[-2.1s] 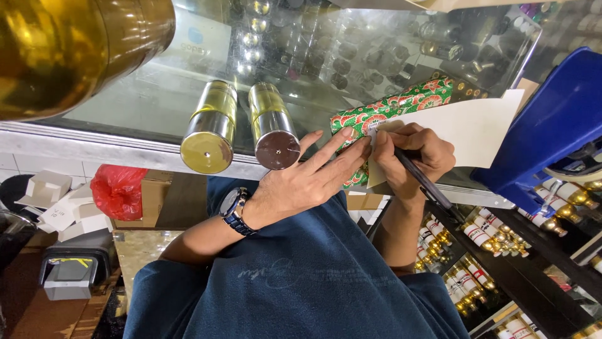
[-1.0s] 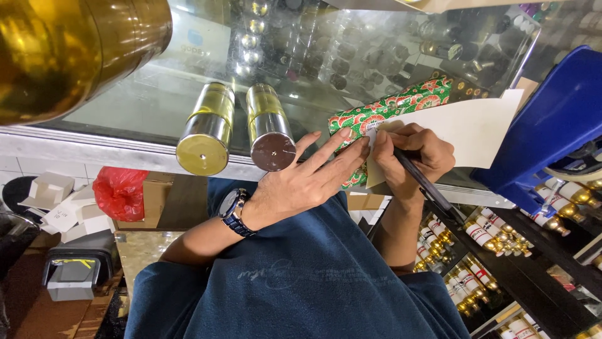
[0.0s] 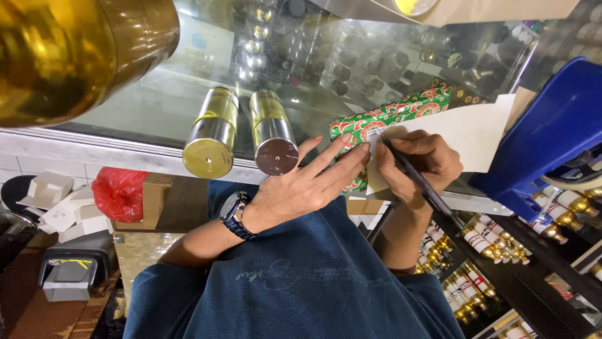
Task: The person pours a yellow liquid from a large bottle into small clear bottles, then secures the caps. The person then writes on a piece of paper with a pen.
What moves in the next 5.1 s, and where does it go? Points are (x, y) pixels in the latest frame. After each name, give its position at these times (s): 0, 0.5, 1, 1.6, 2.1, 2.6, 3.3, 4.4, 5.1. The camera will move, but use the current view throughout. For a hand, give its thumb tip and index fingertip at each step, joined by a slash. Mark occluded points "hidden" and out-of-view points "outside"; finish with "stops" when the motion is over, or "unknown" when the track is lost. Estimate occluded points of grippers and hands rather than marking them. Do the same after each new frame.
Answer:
right hand: (376, 144)/(396, 140) (380, 143)/(394, 147) (376, 139)/(391, 148) (373, 139)/(392, 151) (377, 136)/(397, 148) (379, 133)/(400, 150) (377, 134)/(395, 150) (385, 131)/(402, 150) (390, 128)/(407, 150)

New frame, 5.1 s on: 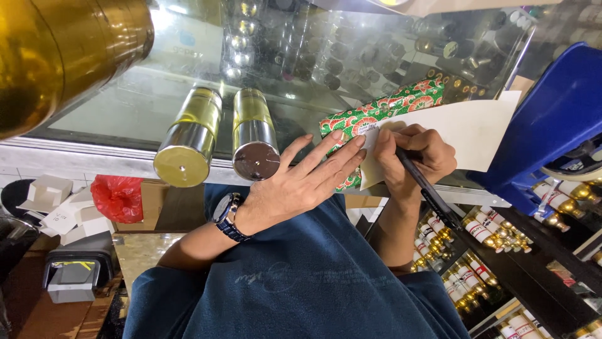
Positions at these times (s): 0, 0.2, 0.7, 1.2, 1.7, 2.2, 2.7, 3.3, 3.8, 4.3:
black pen: (418, 174) (419, 173) (422, 175) (421, 174) (439, 178) (422, 174) (422, 172) stops
cream paper sheet: (448, 137) (448, 135) (449, 137) (449, 136) (444, 133) (425, 137) stops
right hand: (385, 129)/(402, 151) (381, 129)/(401, 152) (388, 128)/(405, 153) (386, 128)/(403, 152) (397, 129)/(412, 148) (372, 138)/(395, 135) (371, 131)/(388, 139) stops

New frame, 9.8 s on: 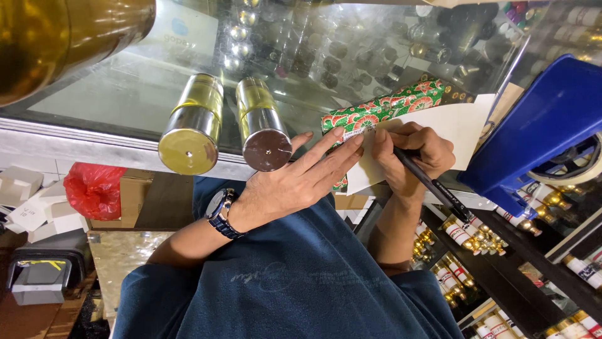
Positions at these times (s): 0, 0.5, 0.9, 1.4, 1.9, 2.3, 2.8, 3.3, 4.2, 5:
black pen: (422, 174) (425, 174) (425, 176) (424, 173) (425, 174) (438, 177) (422, 177) stops
cream paper sheet: (424, 139) (424, 140) (425, 140) (425, 138) (424, 139) (422, 138) (409, 144) stops
right hand: (374, 135)/(395, 146) (379, 133)/(399, 148) (376, 135)/(398, 148) (380, 129)/(399, 145) (383, 128)/(403, 148) (395, 127)/(411, 142) (376, 141)/(396, 140) (376, 135)/(392, 145) stops

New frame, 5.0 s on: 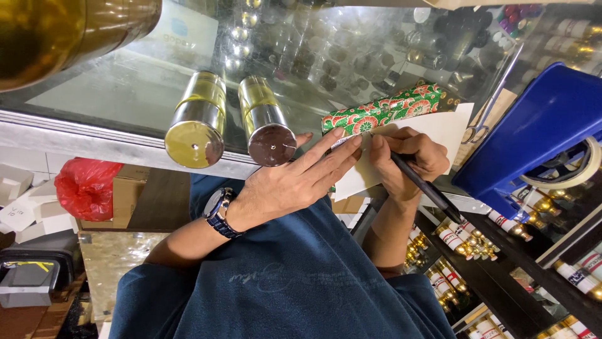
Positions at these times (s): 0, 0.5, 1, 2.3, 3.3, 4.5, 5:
right hand: (371, 136)/(389, 148) (371, 135)/(389, 148) (376, 135)/(396, 151) (380, 131)/(401, 151) (383, 130)/(401, 147) (388, 124)/(405, 147) (387, 123)/(404, 147)

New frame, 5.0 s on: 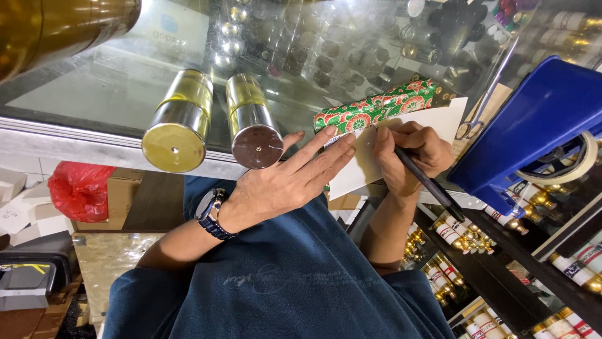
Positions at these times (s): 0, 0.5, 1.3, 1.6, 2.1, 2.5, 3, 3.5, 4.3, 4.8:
black pen: (420, 173) (421, 173) (422, 174) (423, 173) (420, 173) (419, 174) (409, 180) stops
left hand: (325, 164)/(352, 147) (327, 164)/(353, 146) (328, 167)/(351, 148) (327, 167)/(351, 147) (329, 169)/(352, 148) (328, 169)/(350, 149) (324, 166)/(349, 148) (312, 158)/(347, 148) (309, 156)/(345, 146) (308, 154)/(345, 146)
right hand: (382, 125)/(399, 150) (385, 125)/(401, 148) (386, 124)/(401, 149) (388, 123)/(403, 149) (385, 125)/(402, 151) (386, 124)/(402, 150) (366, 144)/(387, 150) (365, 140)/(383, 159) (364, 135)/(385, 155) (366, 134)/(386, 154)

